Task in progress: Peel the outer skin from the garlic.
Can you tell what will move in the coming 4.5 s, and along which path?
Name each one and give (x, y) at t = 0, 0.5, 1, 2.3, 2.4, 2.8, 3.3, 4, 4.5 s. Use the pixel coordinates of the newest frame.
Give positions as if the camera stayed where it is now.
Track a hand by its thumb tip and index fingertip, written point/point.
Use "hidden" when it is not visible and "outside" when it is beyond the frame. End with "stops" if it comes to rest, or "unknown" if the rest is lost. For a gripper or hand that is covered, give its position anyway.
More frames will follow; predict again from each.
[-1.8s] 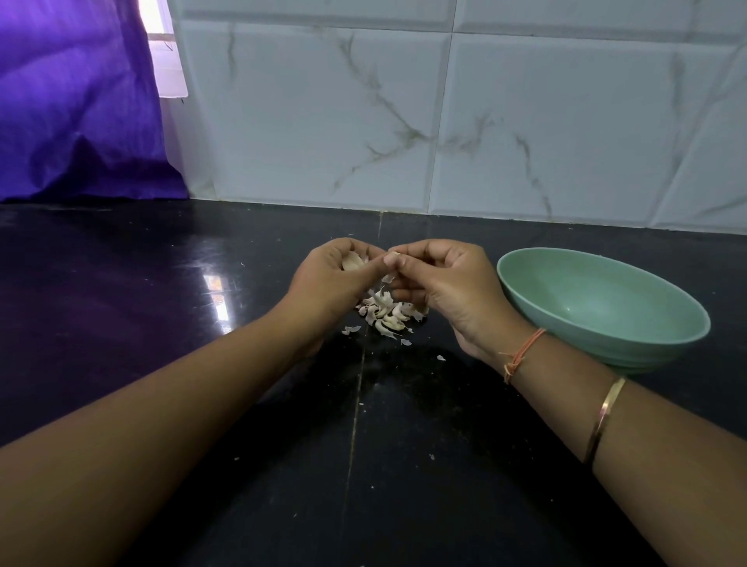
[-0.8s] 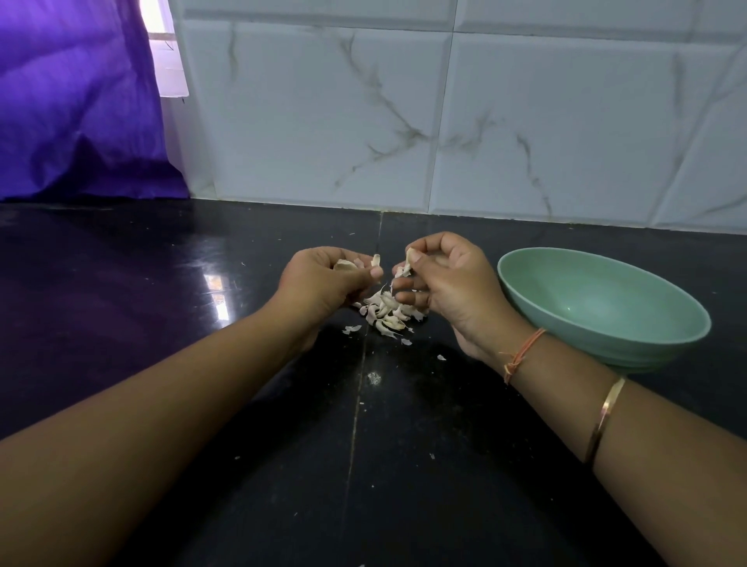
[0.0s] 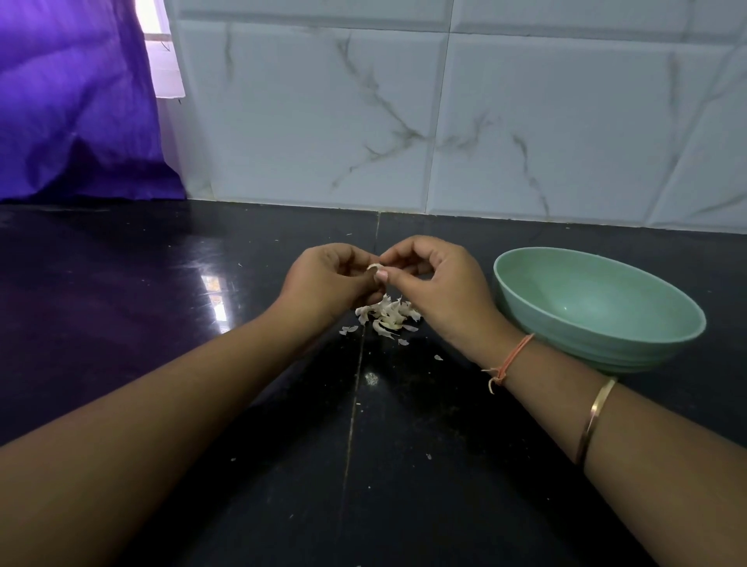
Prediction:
garlic clove: hidden hidden hidden hidden hidden hidden (389, 274) (384, 258) (388, 272)
left hand: (386, 277)/(387, 270) (386, 269)/(389, 266) (388, 272)/(388, 266) (347, 264)/(367, 259) (344, 263)/(364, 260) (340, 260)/(362, 254) (359, 253)/(370, 252) (384, 267)/(384, 263) (377, 260)/(377, 268)
right hand: (377, 271)/(377, 264) (396, 253)/(393, 259) (388, 257)/(391, 262) (402, 262)/(391, 254) (390, 269)/(379, 265) (364, 316)/(339, 320) (394, 266)/(383, 265) (405, 252)/(391, 252) (392, 263)/(387, 263)

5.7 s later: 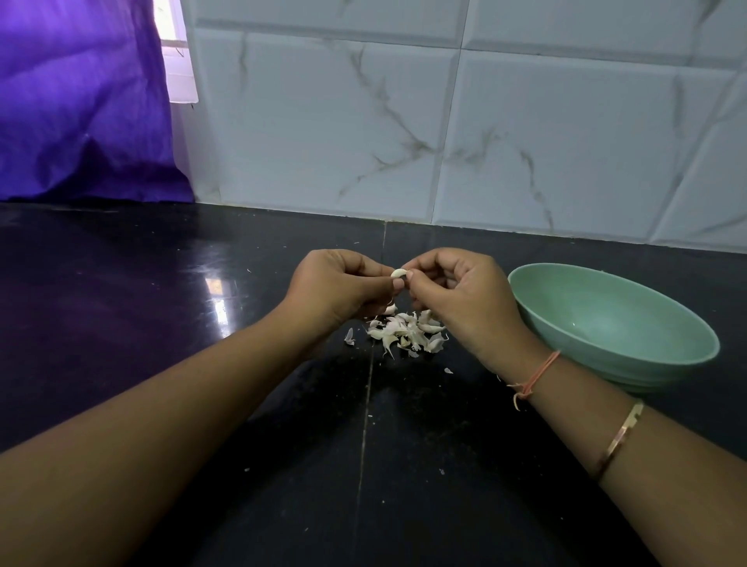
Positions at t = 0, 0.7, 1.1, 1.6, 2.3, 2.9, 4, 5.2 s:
left hand: (404, 285)/(401, 282) (406, 283)/(402, 284) (403, 284)/(405, 283) (403, 284)/(411, 284) (401, 276)/(406, 275) (397, 274)/(405, 274) (398, 267)/(402, 275) (402, 273)/(400, 286)
right hand: (406, 273)/(399, 274) (403, 270)/(402, 276) (412, 270)/(403, 273) (413, 271)/(406, 277) (414, 254)/(402, 269) (412, 264)/(399, 265) (411, 271)/(414, 267) (411, 267)/(406, 270)

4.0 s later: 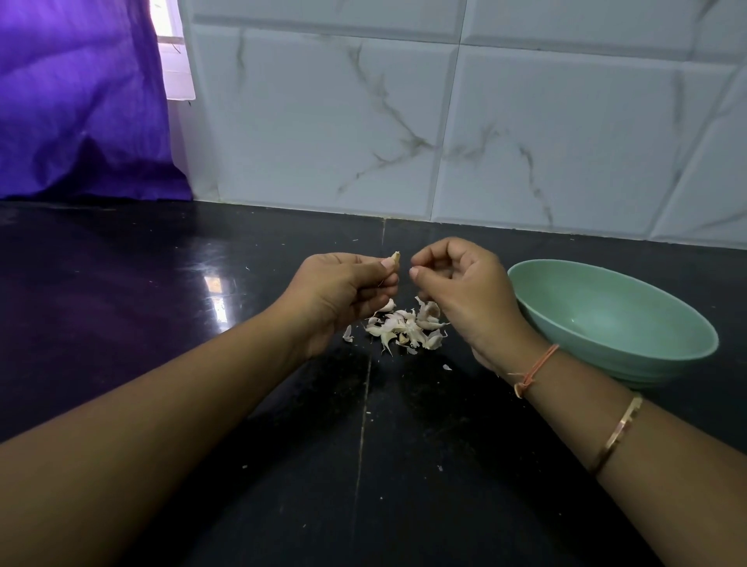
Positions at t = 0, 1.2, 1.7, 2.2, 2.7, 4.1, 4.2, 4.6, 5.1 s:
left hand: (397, 264)/(400, 272) (400, 270)/(398, 283) (401, 271)/(401, 280) (398, 265)/(404, 275) (396, 264)/(404, 274) (401, 260)/(414, 265) (397, 259)/(412, 261) (391, 254)/(405, 247) (390, 256)/(397, 249)
right hand: (409, 267)/(413, 264) (409, 263)/(404, 266) (413, 259)/(405, 267) (418, 249)/(401, 255) (408, 252)/(404, 261) (415, 245)/(413, 257) (416, 245)/(414, 255) (403, 268)/(400, 279) (408, 253)/(398, 263)

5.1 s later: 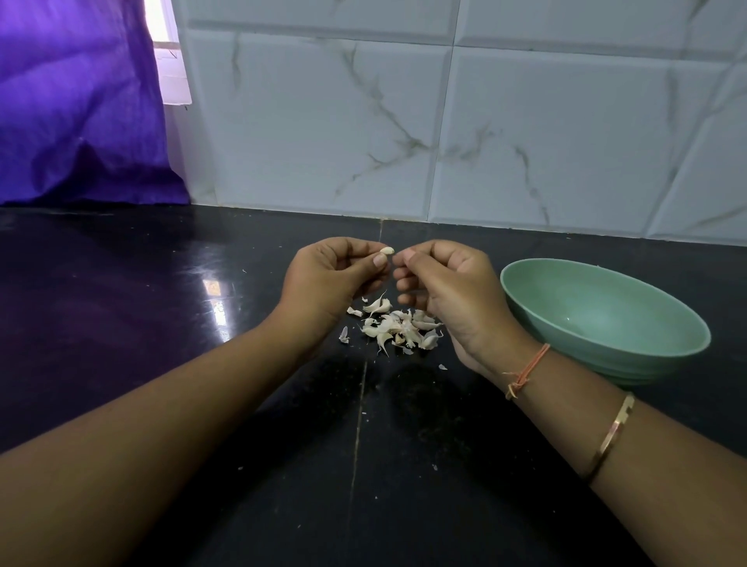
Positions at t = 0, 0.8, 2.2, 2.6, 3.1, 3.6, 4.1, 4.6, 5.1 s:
garlic clove: (388, 250) (395, 256) (395, 278) (402, 276) (403, 273) (399, 272) (400, 261) (394, 262) (404, 259)
left hand: (385, 258)/(391, 250) (392, 262)/(398, 251) (396, 271)/(403, 278) (403, 277)/(404, 281) (398, 280)/(400, 285) (394, 281)/(397, 294) (392, 268)/(396, 278) (396, 263)/(394, 279) (385, 279)/(390, 265)
right hand: (402, 254)/(392, 264) (399, 261)/(397, 266) (397, 257)/(390, 256) (401, 261)/(398, 264) (402, 264)/(393, 267) (396, 262)/(390, 264) (404, 253)/(397, 248) (396, 260)/(399, 249) (401, 259)/(405, 240)

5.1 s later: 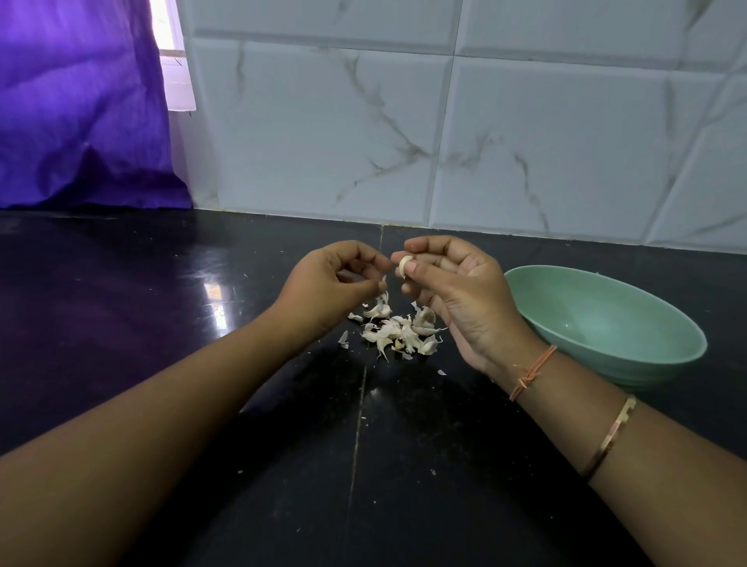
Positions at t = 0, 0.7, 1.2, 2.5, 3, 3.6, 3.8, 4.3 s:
left hand: (385, 284)/(390, 271) (402, 284)/(390, 289) (394, 275)/(401, 286) (389, 268)/(393, 268) (374, 265)/(384, 270) (381, 266)/(391, 272) (395, 271)/(396, 276) (386, 264)/(392, 278)
right hand: (401, 265)/(405, 247) (402, 265)/(398, 242) (400, 264)/(396, 257) (390, 276)/(388, 259) (398, 269)/(389, 254) (390, 282)/(402, 272) (386, 285)/(404, 262) (389, 280)/(397, 254)

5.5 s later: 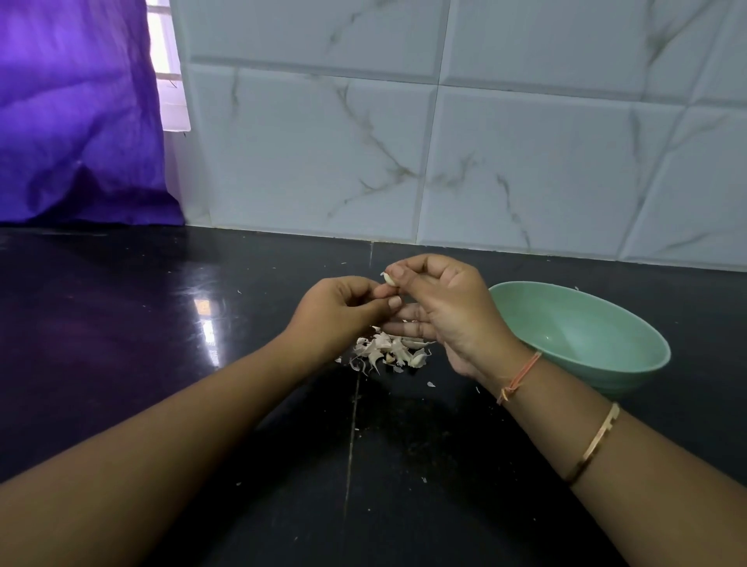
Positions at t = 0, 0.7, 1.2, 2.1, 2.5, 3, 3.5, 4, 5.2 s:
garlic clove: hidden hidden hidden hidden (390, 300) (390, 290) (388, 300) (393, 297) (388, 276)
left hand: (400, 304)/(401, 304) (382, 293)/(401, 291) (384, 298)/(395, 291) (381, 300)/(394, 292) (390, 308)/(403, 301) (386, 296)/(393, 292) (386, 298)/(393, 292) (388, 301)/(397, 293) (379, 285)/(377, 276)
right hand: (388, 268)/(386, 277) (468, 254)/(459, 254) (497, 267)/(490, 266) (407, 323)/(394, 310) (395, 298)/(378, 295) (404, 289)/(393, 293) (392, 301)/(388, 307) (399, 299)/(393, 305) (396, 277)/(388, 288)

